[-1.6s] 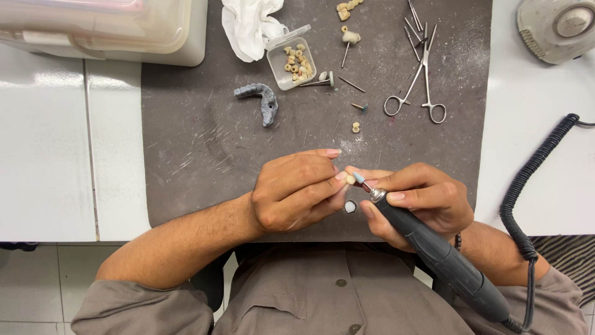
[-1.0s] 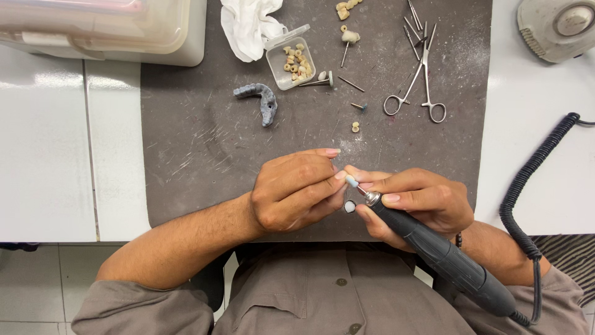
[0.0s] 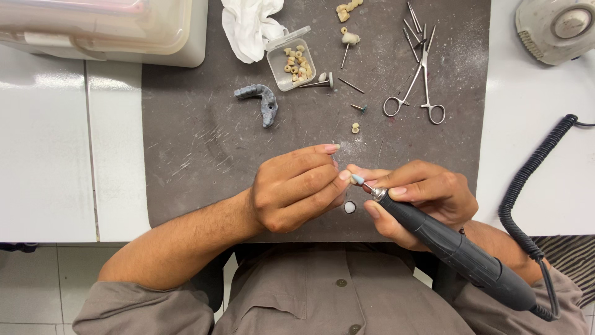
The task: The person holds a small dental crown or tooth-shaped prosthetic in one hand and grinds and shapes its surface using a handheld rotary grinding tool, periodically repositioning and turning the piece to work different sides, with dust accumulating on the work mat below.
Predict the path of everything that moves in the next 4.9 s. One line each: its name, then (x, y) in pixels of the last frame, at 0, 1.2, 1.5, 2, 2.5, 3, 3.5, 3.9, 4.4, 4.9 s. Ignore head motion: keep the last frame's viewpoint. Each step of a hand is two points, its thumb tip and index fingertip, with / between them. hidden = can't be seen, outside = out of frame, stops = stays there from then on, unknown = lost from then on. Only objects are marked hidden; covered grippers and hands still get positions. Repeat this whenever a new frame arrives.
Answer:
small ivory dental crown: (352, 180) (351, 181) (347, 180) (348, 179) (349, 178) (347, 178) (351, 191) stops
black corded rotary grinding tool: (452, 248) (446, 251) (443, 253) (444, 250) (439, 252) (441, 250) (457, 257) stops
left hand: (349, 183)/(345, 176) (348, 189)/(342, 180) (347, 189)/(341, 179) (346, 185)/(340, 178) (346, 185)/(340, 176) (347, 183)/(343, 175) (337, 192)/(342, 189) (339, 191)/(341, 191) (342, 194)/(343, 190) (345, 193)/(343, 188)
right hand: (370, 203)/(398, 186) (369, 202)/(397, 187) (365, 205)/(392, 188) (365, 204)/(392, 187) (363, 205)/(390, 189) (364, 205)/(394, 187) (377, 213)/(400, 195) (373, 216)/(397, 195) (376, 213)/(400, 193) (380, 210)/(402, 190)

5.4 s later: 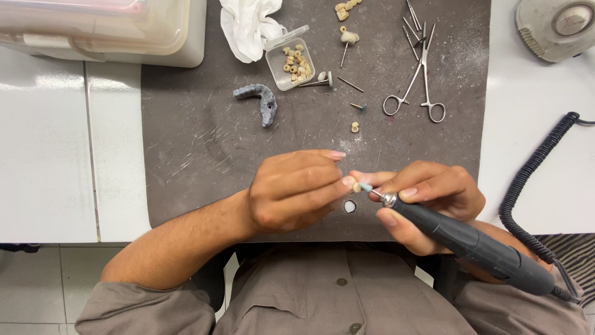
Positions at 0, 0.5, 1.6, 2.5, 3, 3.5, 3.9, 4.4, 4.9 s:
small ivory dental crown: (357, 187) (356, 187) (355, 182) (352, 177) (355, 181) (363, 191) (362, 200) (364, 184) (360, 170)
black corded rotary grinding tool: (465, 242) (464, 248) (449, 256) (436, 228) (450, 209) (457, 212) (459, 215) (456, 218) (428, 229)
left hand: (348, 188)/(346, 184) (349, 190)/(352, 180) (343, 184)/(346, 174) (329, 188)/(343, 177) (346, 193)/(345, 183) (340, 204)/(353, 192) (341, 209)/(352, 200) (356, 199)/(356, 184) (349, 174)/(357, 163)
right hand: (389, 207)/(411, 187) (384, 208)/(410, 188) (374, 205)/(405, 190) (362, 183)/(386, 156) (367, 182)/(383, 149) (376, 191)/(395, 158) (378, 202)/(398, 164) (379, 190)/(405, 154) (369, 178)/(405, 155)

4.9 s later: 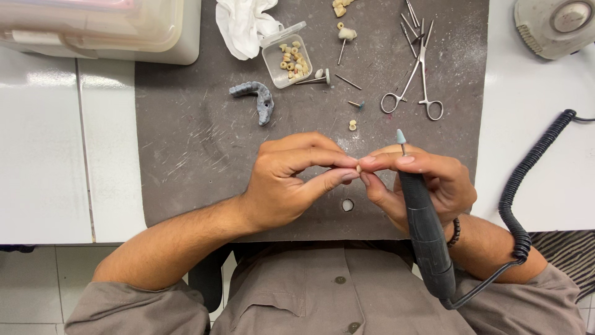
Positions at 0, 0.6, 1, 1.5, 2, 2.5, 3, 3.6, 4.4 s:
small ivory dental crown: (359, 168) (344, 129) (326, 98) (323, 104) (352, 94) (361, 125) (363, 130) stops
black corded rotary grinding tool: (426, 227) (479, 179) (559, 54) (508, 85) (471, 102) (479, 152) (479, 161) (476, 165) (473, 164)
left hand: (348, 173)/(355, 162) (336, 135)/(341, 133) (321, 103)/(323, 104) (320, 108)/(318, 108) (349, 98)/(352, 96) (353, 129)/(359, 126) stops
right hand: (368, 176)/(403, 154) (411, 134)/(407, 109) (471, 55)/(482, 74) (440, 58)/(437, 52) (406, 88)/(395, 75) (391, 135)/(400, 120) (388, 143)/(399, 127) (383, 147)/(393, 131) (383, 140)/(394, 126)

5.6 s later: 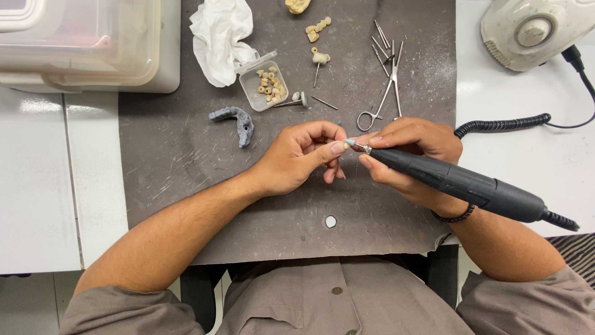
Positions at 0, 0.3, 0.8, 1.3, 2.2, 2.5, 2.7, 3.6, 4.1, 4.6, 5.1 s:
black corded rotary grinding tool: (453, 180) (453, 180) (457, 172) (454, 170) (451, 172) (450, 174) (449, 173) (452, 172) (459, 167) (462, 173) (459, 181)

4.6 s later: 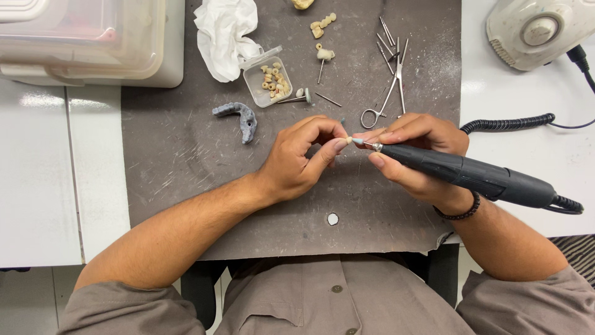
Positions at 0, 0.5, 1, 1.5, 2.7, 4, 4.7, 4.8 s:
small ivory dental crown: (349, 140) (351, 145) (350, 144) (351, 145) (349, 174) (349, 177) (345, 172) (346, 173)
black corded rotary grinding tool: (464, 172) (460, 181) (458, 183) (471, 169) (472, 194) (472, 193) (464, 203) (464, 203)
left hand: (342, 144)/(344, 138) (345, 147)/(353, 146) (343, 146)/(351, 147) (344, 146)/(352, 147) (345, 172)/(350, 180) (344, 172)/(353, 180) (340, 169)/(348, 177) (340, 170)/(348, 178)
right hand: (375, 156)/(384, 140) (372, 161)/(384, 145) (368, 164)/(378, 148) (377, 159)/(385, 144) (375, 190)/(384, 175) (375, 188)/(383, 170) (368, 193)/(375, 177) (370, 195)/(377, 179)

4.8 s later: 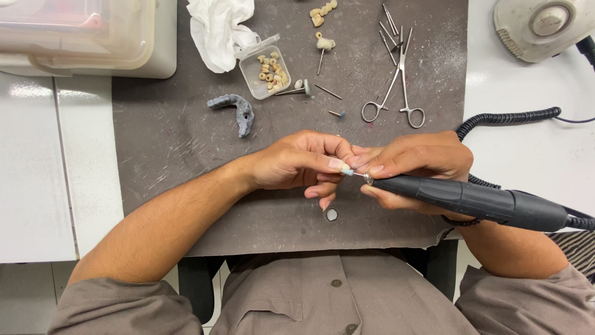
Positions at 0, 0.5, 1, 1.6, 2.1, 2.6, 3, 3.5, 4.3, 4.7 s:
small ivory dental crown: (345, 167) (343, 166) (345, 137) (352, 137) (358, 140) (354, 145) (354, 151) (358, 169) (351, 147) (350, 144)
black corded rotary grinding tool: (465, 198) (458, 208) (474, 186) (440, 186) (436, 187) (420, 202) (424, 207) (425, 227) (433, 207) (437, 183)
left hand: (339, 163)/(347, 172) (337, 163)/(346, 170) (337, 137)/(346, 142) (344, 141)/(349, 137) (347, 147)/(354, 138) (346, 154)/(350, 137) (347, 158)/(348, 142) (349, 173)/(359, 161) (346, 154)/(349, 144) (348, 150)/(346, 143)
right hand: (369, 189)/(376, 173) (366, 188)/(375, 171) (387, 152)/(403, 134) (371, 146)/(387, 125) (370, 142)/(387, 121) (365, 150)/(383, 129) (366, 156)/(383, 137) (370, 177)/(392, 160) (366, 166)/(386, 140) (378, 136)/(389, 115)

